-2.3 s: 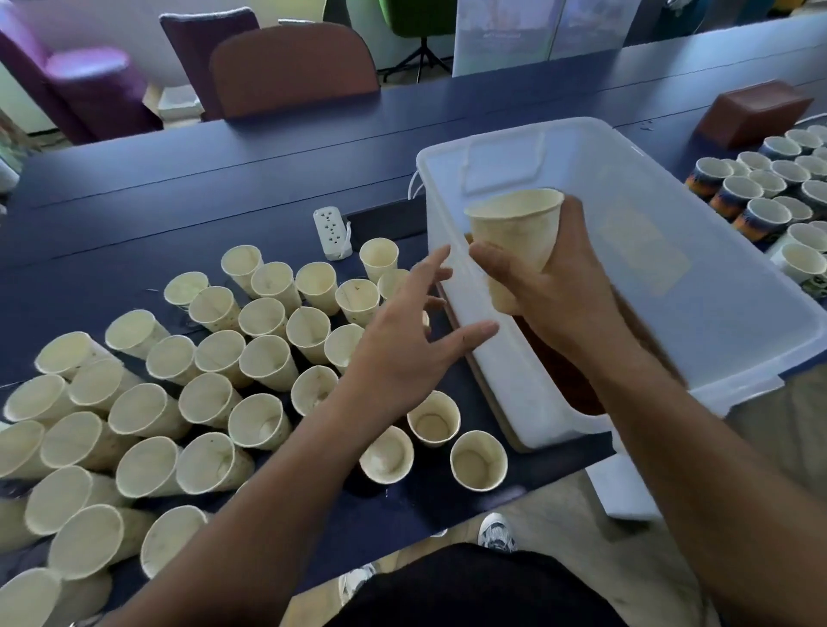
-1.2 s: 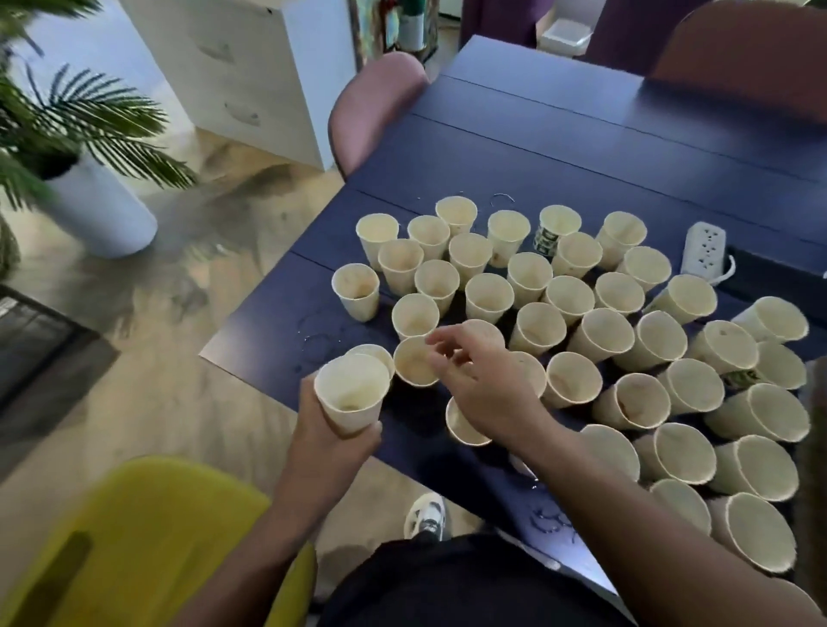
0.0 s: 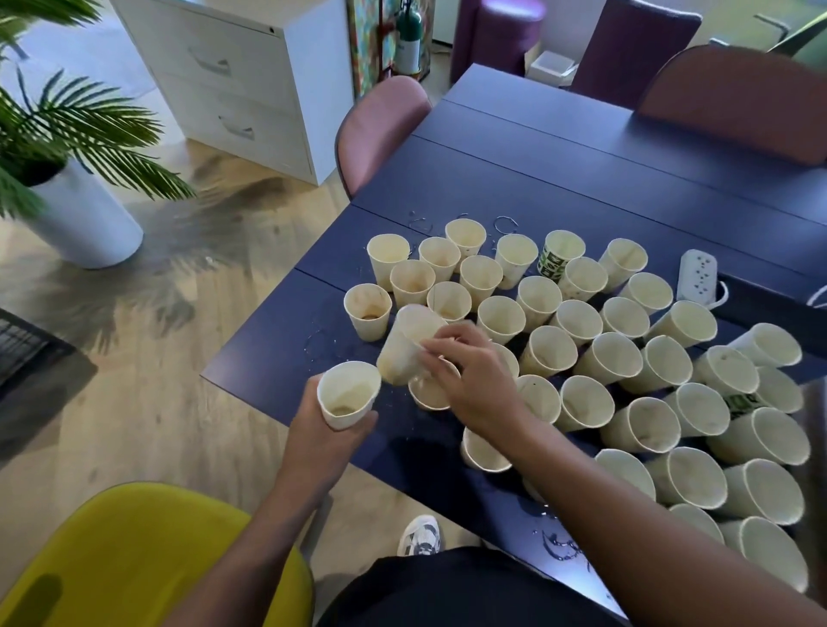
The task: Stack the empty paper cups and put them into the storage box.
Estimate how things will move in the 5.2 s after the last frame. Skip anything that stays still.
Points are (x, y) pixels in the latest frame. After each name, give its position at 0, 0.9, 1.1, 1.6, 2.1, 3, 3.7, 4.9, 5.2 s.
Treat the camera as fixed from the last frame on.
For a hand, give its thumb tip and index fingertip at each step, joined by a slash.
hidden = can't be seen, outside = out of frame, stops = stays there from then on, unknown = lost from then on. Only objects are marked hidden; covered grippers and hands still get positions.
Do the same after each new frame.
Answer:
white paper cup: (348, 396) (385, 416) (386, 422) (379, 418) (379, 417) (387, 413) (386, 405) (378, 414) (377, 412)
white paper cup: (408, 344) (391, 385) (391, 391) (380, 388) (379, 387) hidden hidden hidden hidden
dotted paper cup: (430, 390) (430, 390) (430, 390) (431, 383) (424, 383) (400, 358) (389, 360) hidden hidden
white paper cup: (429, 338) (429, 338) (429, 338) (429, 338) (429, 338) (429, 338) (429, 338) (395, 335) (377, 363)
left hand: (378, 415)/(346, 378) (419, 427)/(388, 378) (420, 432)/(389, 385) (408, 425)/(376, 378) (404, 423)/(375, 378) (419, 414)/(386, 376) (420, 405)/(386, 368) (402, 420)/(376, 395) (413, 411)/(375, 376)
right hand: (423, 353)/(420, 344) (417, 405)/(396, 391) (405, 427)/(386, 392) (431, 412)/(426, 385) (430, 382)/(424, 374) (426, 369)/(409, 365) (445, 327)/(421, 310) (417, 329)/(406, 319) (391, 380)/(378, 379)

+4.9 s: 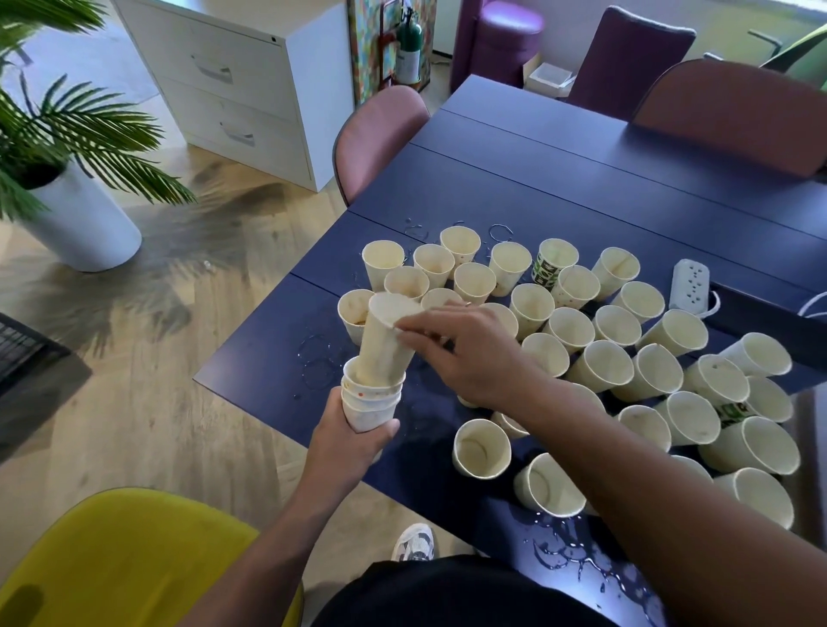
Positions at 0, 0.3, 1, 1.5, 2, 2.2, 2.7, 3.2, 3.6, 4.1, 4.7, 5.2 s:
white paper cup: (370, 419) (368, 417) (347, 436) (346, 430) (361, 417) (359, 417) (358, 423) (349, 429) (360, 425) (363, 402) (365, 396) (365, 404)
white paper cup: (386, 340) (367, 367) (340, 387) (344, 380) hidden hidden hidden hidden hidden hidden hidden hidden
white paper cup: (355, 314) (355, 314) (365, 317) (356, 296) (360, 356) (356, 361) (362, 370) (353, 375) (365, 371) hidden hidden hidden
white paper cup: (406, 284) (406, 284) (406, 284) (406, 284) (406, 284) (406, 284) (400, 291) (399, 294) (383, 280) (368, 323) (367, 339) (371, 349)
left hand: (393, 425)/(367, 400) (404, 416)/(367, 381) (374, 436)/(339, 403) (373, 432)/(344, 408) (392, 416)/(361, 384) (390, 416)/(357, 386) (385, 423)/(354, 393) (375, 429)/(346, 401) (385, 428)/(357, 400) (391, 400)/(358, 376) (394, 396)/(361, 373) (392, 406)/(362, 386)
right hand: (407, 334)/(397, 323) (381, 384)/(369, 383) (381, 355)/(362, 343) (382, 293)/(377, 278) (379, 374)/(370, 366) (370, 368)/(363, 358) (410, 299)/(409, 295) (417, 295)/(408, 297) (396, 274)/(395, 272) (386, 319)/(377, 313) (396, 279)/(390, 263) (410, 280)/(398, 280)

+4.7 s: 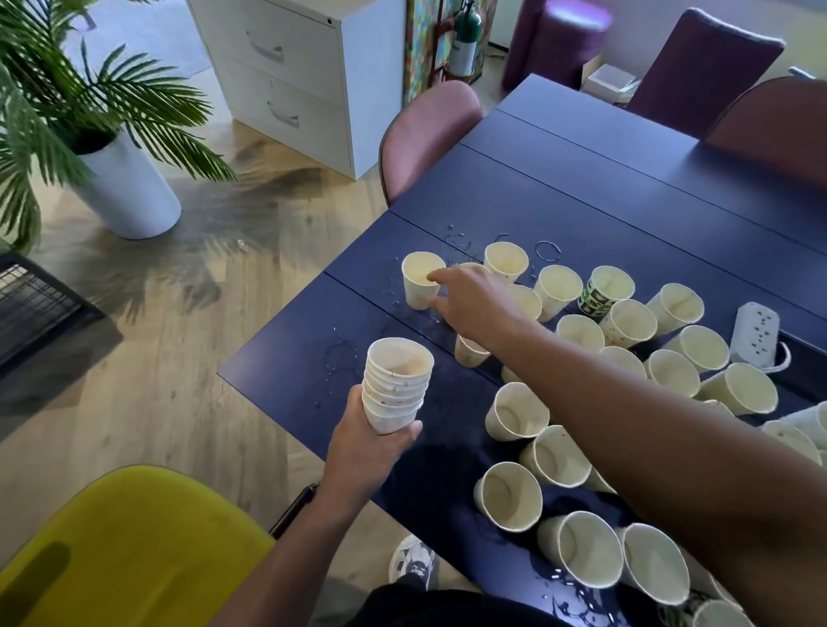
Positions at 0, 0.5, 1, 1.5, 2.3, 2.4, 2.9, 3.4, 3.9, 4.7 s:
white paper cup: (390, 421) (390, 430) (395, 416) (430, 407) (416, 431) (416, 432) (406, 428) (408, 430) (414, 417) (419, 423)
white paper cup: (421, 279) (419, 278) (417, 255) (470, 337) (439, 366) (438, 366) (425, 360) (430, 360) (438, 351) hidden
white paper cup: (470, 269) (470, 269) (470, 269) (470, 269) (474, 288) (472, 288) (463, 288) (462, 290) (466, 246) (432, 347)
left hand: (421, 426)/(389, 395) (418, 436)/(388, 409) (428, 423)/(396, 392) (463, 415)/(433, 382) (445, 440)/(417, 407) (444, 441)/(417, 408) (432, 437)/(407, 405) (434, 437)/(408, 403) (446, 424)/(418, 389) (449, 427)/(418, 395)
right hand: (436, 297)/(431, 279) (448, 297)/(435, 294) (437, 260)/(429, 235) (466, 348)/(445, 338) (486, 297)/(485, 300) (483, 295)/(482, 299) (478, 294)/(473, 303) (475, 290)/(476, 303) (491, 244)/(483, 236) (476, 311)/(478, 314)

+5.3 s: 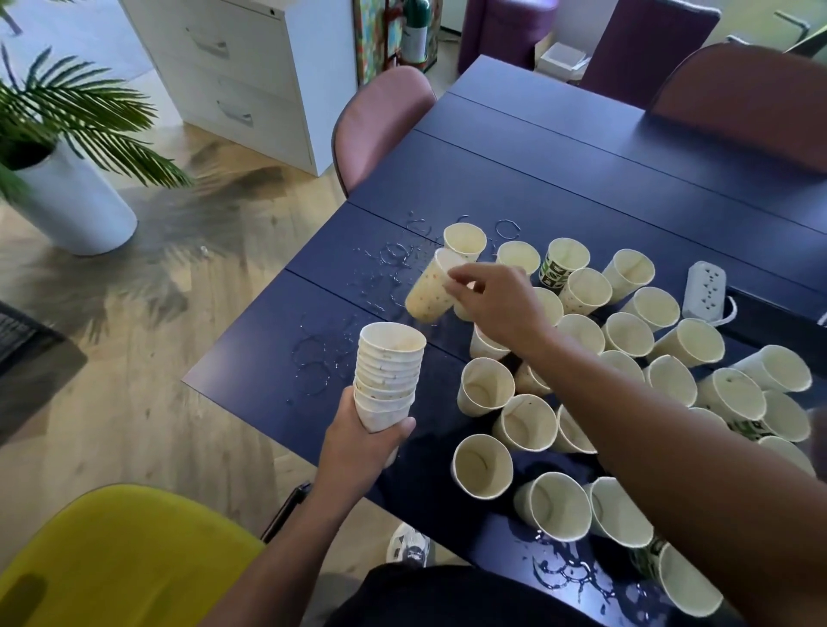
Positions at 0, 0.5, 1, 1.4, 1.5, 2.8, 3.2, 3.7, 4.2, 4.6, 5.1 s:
white paper cup: (381, 419) (414, 407) (431, 548) outside outside outside outside outside hidden hidden hidden
dotted paper cup: (435, 286) (429, 318) (438, 450) outside outside outside hidden hidden hidden hidden hidden
left hand: (409, 422)/(382, 393) (444, 407)/(410, 379) (472, 543)/(413, 491) outside outside (549, 607)/outside (546, 609)/(541, 615) outside outside (489, 582)/(468, 544) (495, 518)/(460, 437)
right hand: (450, 282)/(447, 277) (459, 330)/(434, 320) (495, 454)/(461, 462) outside outside outside outside/(585, 626) outside outside outside/(575, 611) (549, 454)/(535, 440)

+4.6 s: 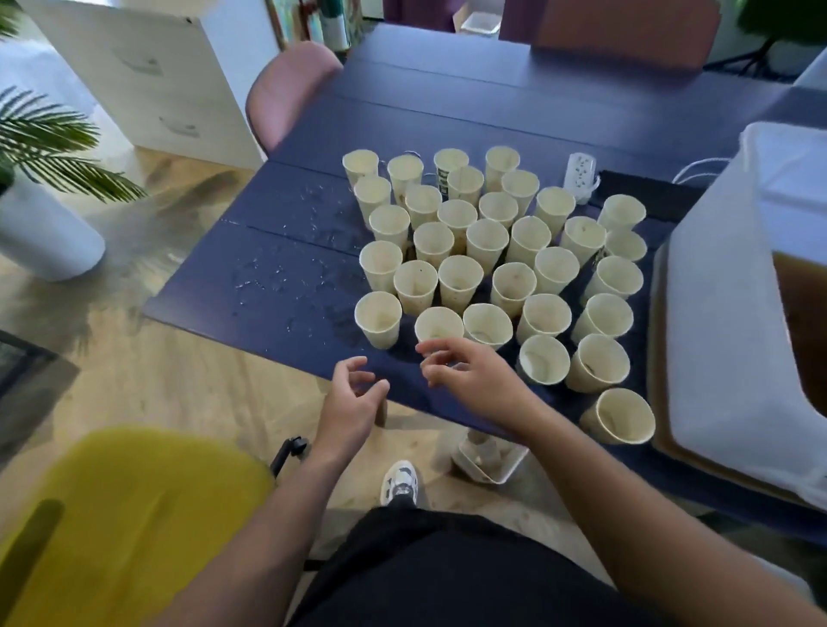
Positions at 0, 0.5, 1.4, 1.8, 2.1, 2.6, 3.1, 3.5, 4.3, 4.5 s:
white paper cup: (379, 318) (379, 316) (335, 298) (332, 298) (347, 299) (348, 297) (338, 297) (337, 303) (354, 284) (358, 281)
white paper cup: (381, 265) (381, 265) (379, 261) (368, 231) (336, 227) (340, 250) (340, 276) (340, 281) (357, 262) hidden
white paper cup: (389, 226) (389, 226) (389, 226) (389, 226) (389, 226) (389, 226) (389, 226) (388, 226) (357, 194) (357, 224)
left hand: (383, 378)/(368, 359) (393, 346)/(363, 298) (360, 318)/(331, 286) (353, 317)/(329, 288) (366, 314)/(342, 291) (370, 302)/(342, 279) (359, 300)/(328, 269) (356, 307)/(326, 274) (373, 285)/(350, 265) (379, 280)/(354, 260)
right hand: (426, 368)/(416, 349) (402, 267)/(392, 259) (368, 273)/(373, 264) (367, 235)/(368, 235) (350, 214)/(338, 210) (353, 241)/(339, 244) (355, 217)/(350, 214) (399, 234)/(391, 228) (373, 186)/(360, 163) (371, 220)/(352, 210)

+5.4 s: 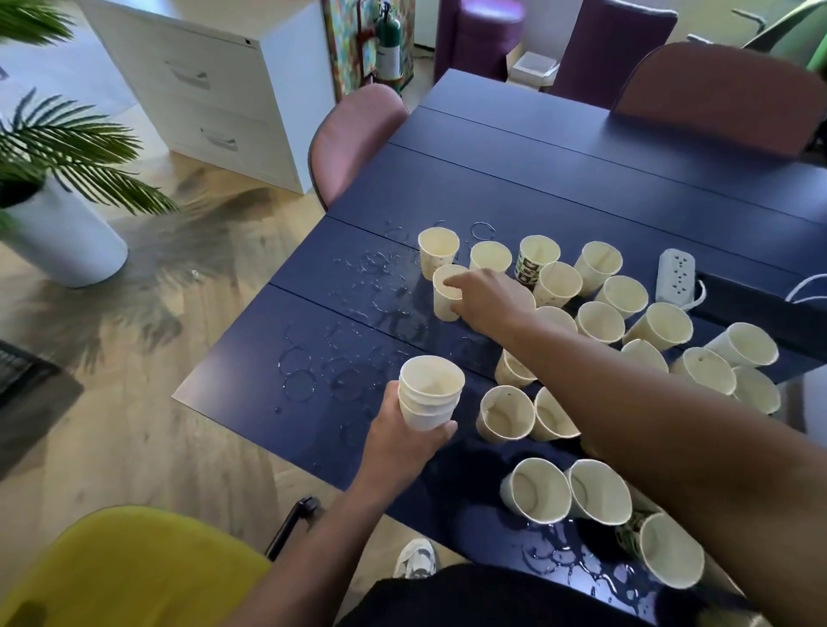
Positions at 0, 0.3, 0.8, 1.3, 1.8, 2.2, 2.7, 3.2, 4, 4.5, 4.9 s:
white paper cup: (426, 419) (423, 422) (431, 404) (445, 402) (424, 398) (413, 394) (390, 407) (404, 410) (434, 437) (433, 451) (440, 454)
white paper cup: (448, 292) (453, 299) (461, 297) (450, 356) (426, 353) (415, 351) (392, 362) hidden hidden hidden hidden
dotted paper cup: (438, 249) (438, 249) (438, 249) (438, 249) (438, 249) (434, 251) (406, 259) (416, 339) (446, 386) (447, 400) (457, 401)
dotted paper cup: (505, 414) (505, 414) (505, 414) (505, 414) (505, 414) (505, 414) (505, 414) (505, 414) (505, 414) (492, 418) (496, 354)
left hand: (454, 428)/(420, 395) (448, 431)/(415, 398) (463, 413)/(427, 379) (481, 406)/(444, 373) (450, 401)/(415, 373) (439, 397)/(405, 376) (418, 408)/(386, 382) (440, 410)/(400, 379) (460, 443)/(426, 412) (461, 460)/(427, 421) (466, 464)/(435, 433)
right hand: (465, 308)/(449, 288) (474, 313)/(463, 313) (489, 279)/(478, 266) (464, 347)/(458, 353) (449, 277)/(445, 272) (458, 270)/(441, 261) (427, 253)/(425, 253) (438, 349)/(424, 333) (502, 380)/(500, 377) (498, 416)/(490, 407) (524, 354)/(512, 324)

